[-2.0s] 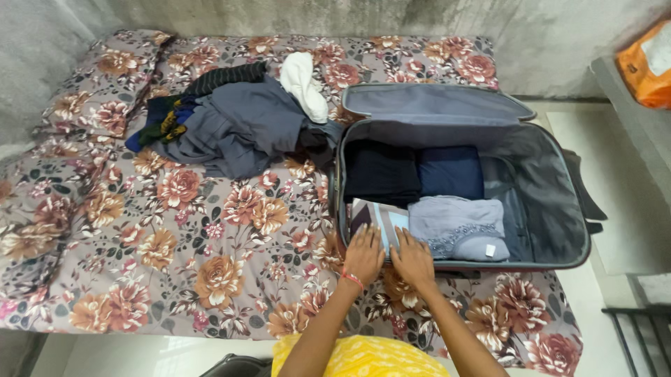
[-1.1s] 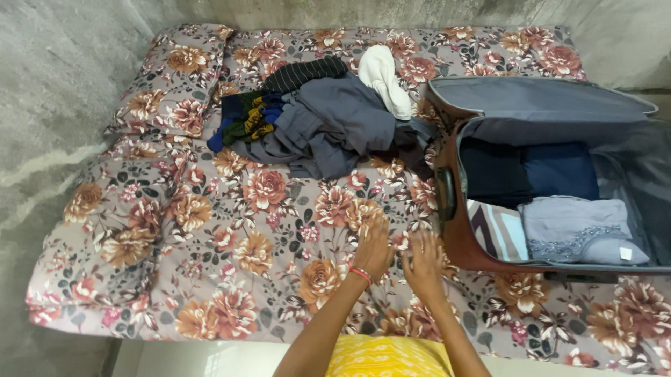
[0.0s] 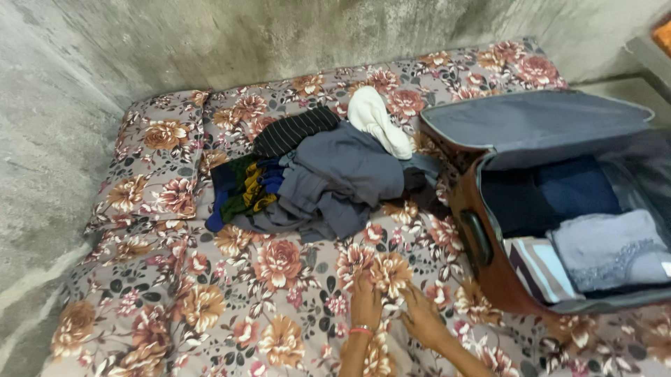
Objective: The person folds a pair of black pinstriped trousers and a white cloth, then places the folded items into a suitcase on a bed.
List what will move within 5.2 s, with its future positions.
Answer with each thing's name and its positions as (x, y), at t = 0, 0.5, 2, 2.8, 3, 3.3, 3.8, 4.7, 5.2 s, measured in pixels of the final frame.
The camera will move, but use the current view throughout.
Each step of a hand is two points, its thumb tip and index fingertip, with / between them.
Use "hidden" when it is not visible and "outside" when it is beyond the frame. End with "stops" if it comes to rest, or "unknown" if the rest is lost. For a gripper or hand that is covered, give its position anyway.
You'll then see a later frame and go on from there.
black pinstriped trousers: (296, 130) (296, 130) (272, 175) (406, 287) (425, 319) (460, 372) outside (338, 311) (336, 325)
left hand: (377, 287)/(368, 272) (353, 282)/(337, 270) (324, 300)/(319, 271) (329, 258)/(341, 263) (349, 273)/(339, 261) (417, 300)/(400, 281) (402, 337)/(394, 332) (259, 312)/(239, 305) (299, 330)/(294, 324)
right hand: (402, 314)/(403, 289) (361, 283)/(358, 263) (303, 220)/(309, 213) (461, 236)/(470, 244) (446, 265)/(461, 257) (456, 287)/(465, 282) (489, 314)/(485, 289) (456, 294)/(455, 268) (408, 339)/(417, 326)

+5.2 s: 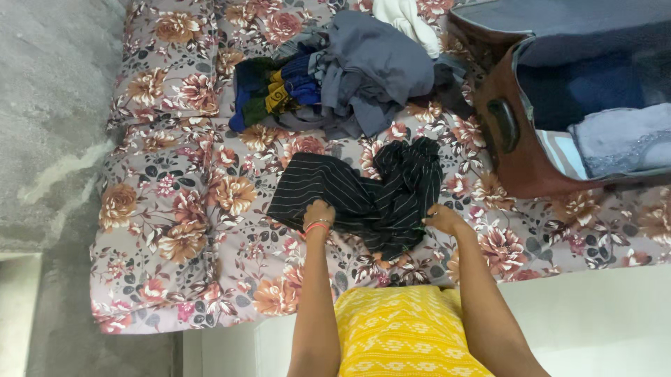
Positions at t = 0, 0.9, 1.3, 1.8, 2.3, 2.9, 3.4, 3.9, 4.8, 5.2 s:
black pinstriped trousers: (367, 199) (363, 198) (363, 198) (339, 200) (353, 203) (397, 191) (420, 199) (426, 161) (393, 203) (389, 205)
left hand: (331, 207)/(325, 205) (374, 211)/(367, 212) (366, 205)/(360, 208) (362, 206)/(359, 178) (390, 204)/(387, 176) (398, 215)/(395, 193) (392, 204)/(395, 186) (328, 174)/(319, 159) (345, 222)/(340, 233) (307, 220)/(311, 219)
right hand: (421, 221)/(428, 213) (409, 183)/(420, 163) (395, 193)/(410, 173) (384, 208)/(379, 205) (398, 191)/(405, 197) (495, 148)/(487, 156) (554, 144)/(542, 151) (572, 117)/(562, 120) (489, 200)/(484, 202) (469, 227)/(470, 234)

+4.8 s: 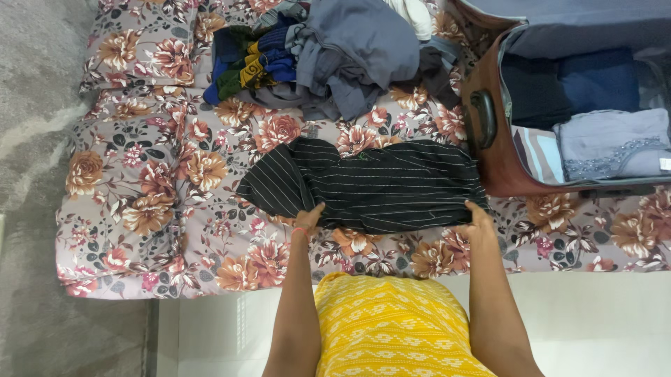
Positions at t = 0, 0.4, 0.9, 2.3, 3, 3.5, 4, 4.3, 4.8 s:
black pinstriped trousers: (372, 188) (367, 191) (361, 200) (361, 196) (342, 97) (353, 155) (354, 160) (356, 164) (350, 163)
left hand: (322, 204)/(317, 214) (283, 199)/(288, 198) (263, 212)/(271, 204) (291, 199)/(280, 216) (209, 125)/(218, 122) (235, 202)/(234, 204) (227, 229)/(233, 231) (316, 224)/(324, 229) (281, 231)/(286, 227)
right hand: (469, 194)/(465, 196) (444, 221)/(445, 228) (466, 204)/(463, 205) (418, 188)/(414, 194) (473, 106)/(462, 99) (464, 162)/(454, 165) (457, 184)/(458, 189) (442, 197)/(440, 205) (440, 215)/(440, 217)

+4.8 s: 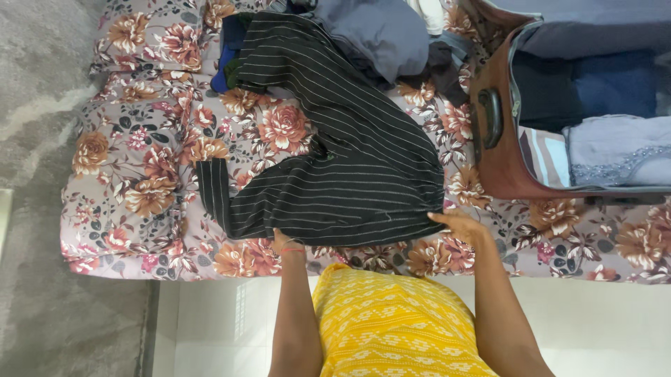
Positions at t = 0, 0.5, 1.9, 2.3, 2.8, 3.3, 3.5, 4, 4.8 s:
black pinstriped trousers: (344, 159) (361, 157) (325, 152) (325, 160) (325, 160) (327, 158) (310, 147) (320, 139) (333, 153)
left hand: (272, 223)/(278, 219) (280, 225)/(287, 222) (308, 195)/(304, 203) (261, 203)/(266, 203) (246, 202)/(240, 206) (228, 192)/(232, 190) (223, 149)/(227, 144) (212, 197)/(209, 198) (199, 217)/(196, 223)
right hand: (431, 217)/(432, 218) (461, 211)/(464, 215) (316, 214)/(323, 197) (315, 227)/(316, 215) (323, 230)/(328, 219) (355, 207)/(360, 202) (372, 168)/(369, 163) (387, 198)/(395, 189) (468, 197)/(478, 191)

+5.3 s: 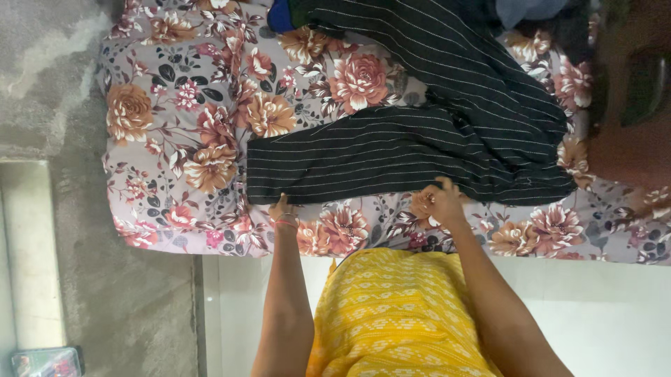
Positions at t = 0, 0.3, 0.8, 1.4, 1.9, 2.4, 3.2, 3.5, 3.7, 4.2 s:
black pinstriped trousers: (440, 115) (435, 119) (431, 119) (426, 120) (432, 118) (426, 115) (430, 116) (426, 114) (434, 110) (423, 121)
left hand: (282, 186)/(284, 196) (274, 185)/(274, 191) (252, 191)/(250, 190) (292, 197)/(289, 209) (333, 194)/(334, 199) (400, 186)/(394, 184) (438, 205)/(433, 194) (439, 205)/(426, 191) (442, 203)/(429, 196) (445, 195)/(435, 194)
right hand: (424, 205)/(423, 195) (402, 206)/(399, 192) (393, 211)/(392, 208) (410, 207)/(412, 194) (453, 201)/(458, 190) (514, 191)/(522, 183) (528, 124)/(537, 108) (519, 102)/(526, 84) (542, 98)/(550, 88) (506, 144)/(515, 144)

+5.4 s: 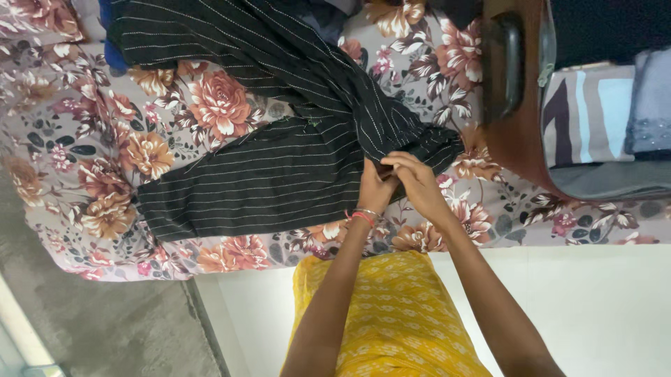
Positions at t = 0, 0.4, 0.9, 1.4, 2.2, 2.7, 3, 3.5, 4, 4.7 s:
black pinstriped trousers: (325, 128) (330, 127) (314, 140) (389, 175) (331, 253) (309, 253) (313, 248) (310, 254) (317, 234) (294, 249)
left hand: (400, 171)/(383, 144) (395, 165)/(380, 143) (386, 171)/(366, 169) (444, 246)/(449, 242) (229, 187)/(224, 182) (218, 200)/(189, 188) (203, 215)/(181, 195) (176, 219)/(163, 202) (211, 169)/(209, 161) (342, 187)/(345, 165)
right hand: (397, 168)/(384, 164) (405, 161)/(388, 135) (429, 138)/(408, 127) outside (544, 182)/(525, 189) (426, 215)/(440, 192) (494, 163)/(511, 154) (496, 192)/(511, 181) (532, 195)/(519, 169) (366, 159)/(384, 123)

